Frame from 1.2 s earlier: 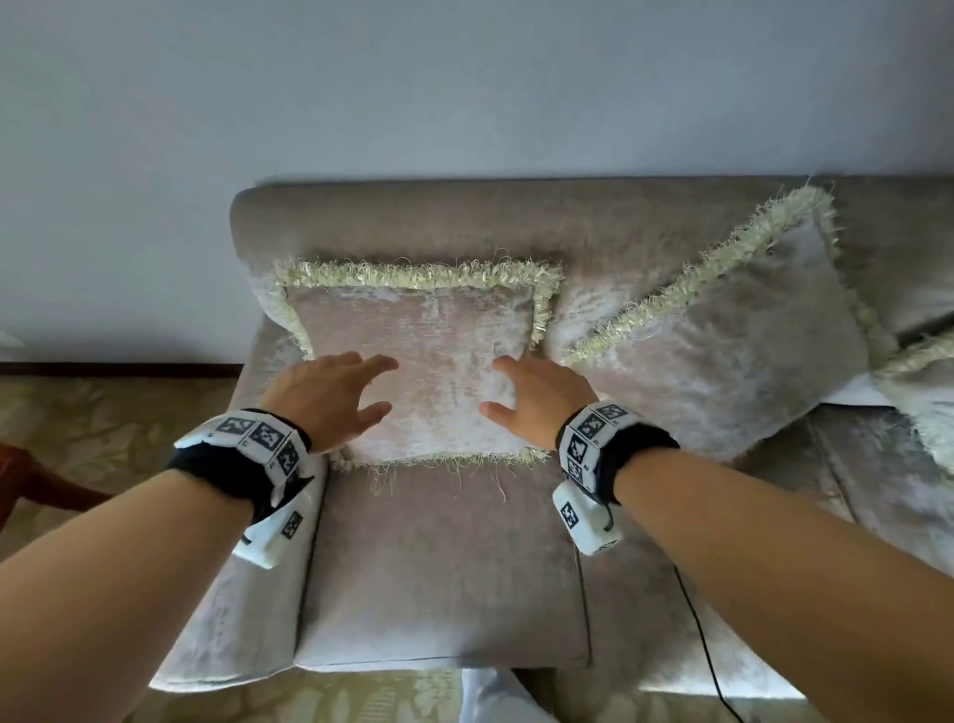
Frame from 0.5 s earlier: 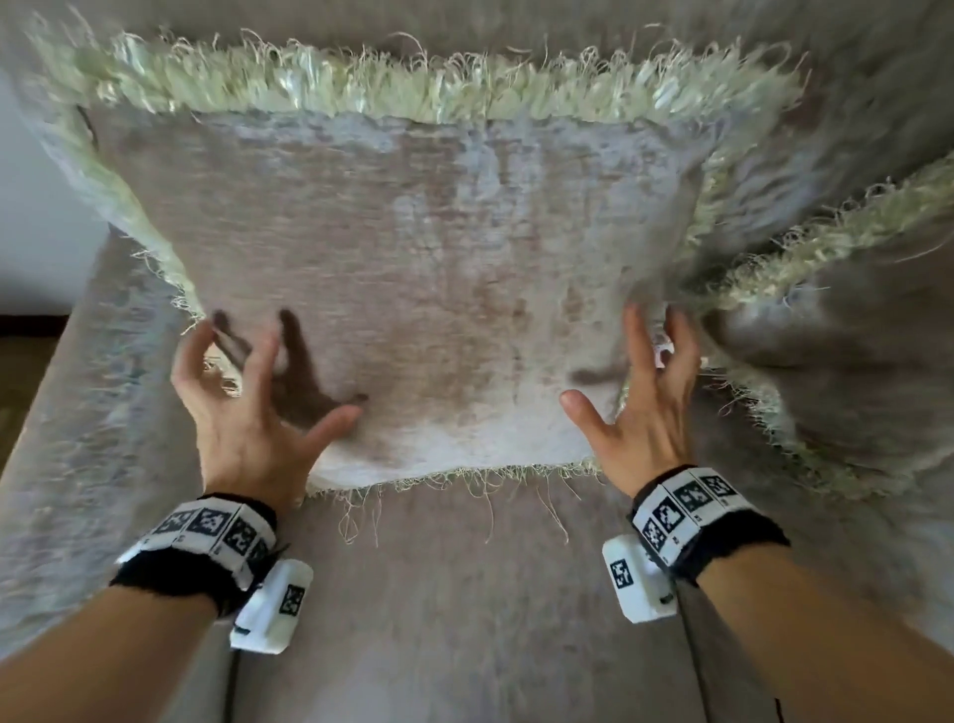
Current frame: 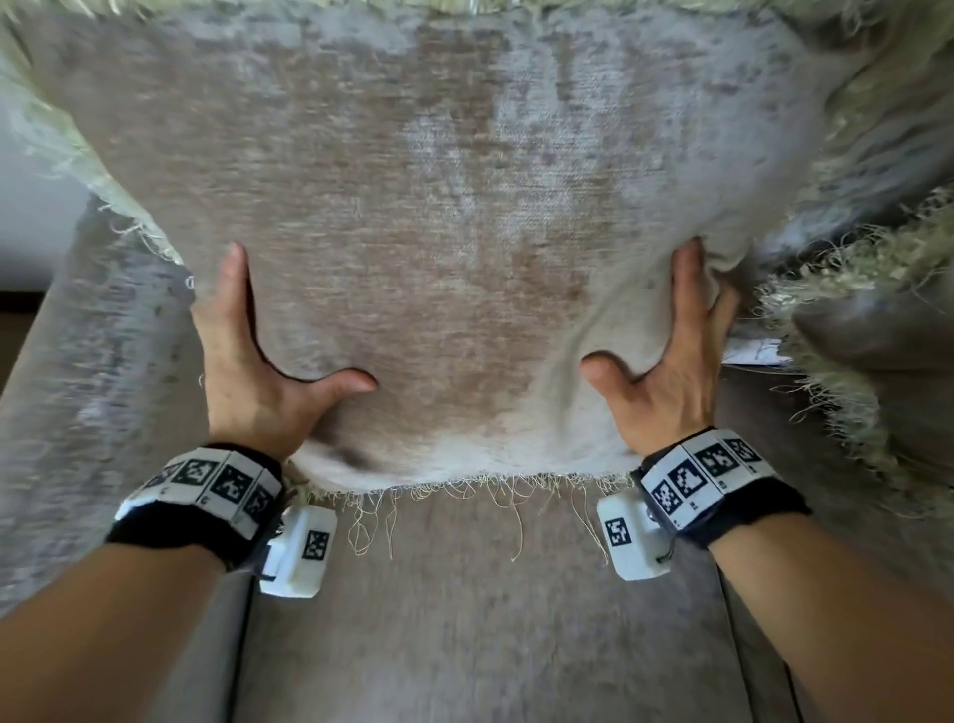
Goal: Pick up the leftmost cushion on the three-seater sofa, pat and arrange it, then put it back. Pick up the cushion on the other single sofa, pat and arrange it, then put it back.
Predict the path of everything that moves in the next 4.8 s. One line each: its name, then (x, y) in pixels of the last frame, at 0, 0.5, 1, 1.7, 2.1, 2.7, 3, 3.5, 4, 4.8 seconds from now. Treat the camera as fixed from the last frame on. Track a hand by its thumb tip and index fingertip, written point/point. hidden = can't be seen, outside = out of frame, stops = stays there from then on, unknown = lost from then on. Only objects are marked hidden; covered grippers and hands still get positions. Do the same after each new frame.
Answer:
beige fringed velvet cushion: (447, 246) (486, 198) (460, 234) (485, 285) (485, 285) (485, 285) hidden hidden hidden hidden
left hand: (366, 375)/(226, 245) (437, 411)/(260, 342) (429, 397)/(293, 362) (330, 323)/(225, 269) unknown
right hand: (600, 348)/(697, 239) (689, 190)/outside (586, 276)/(658, 71) (627, 281)/(669, 168) unknown

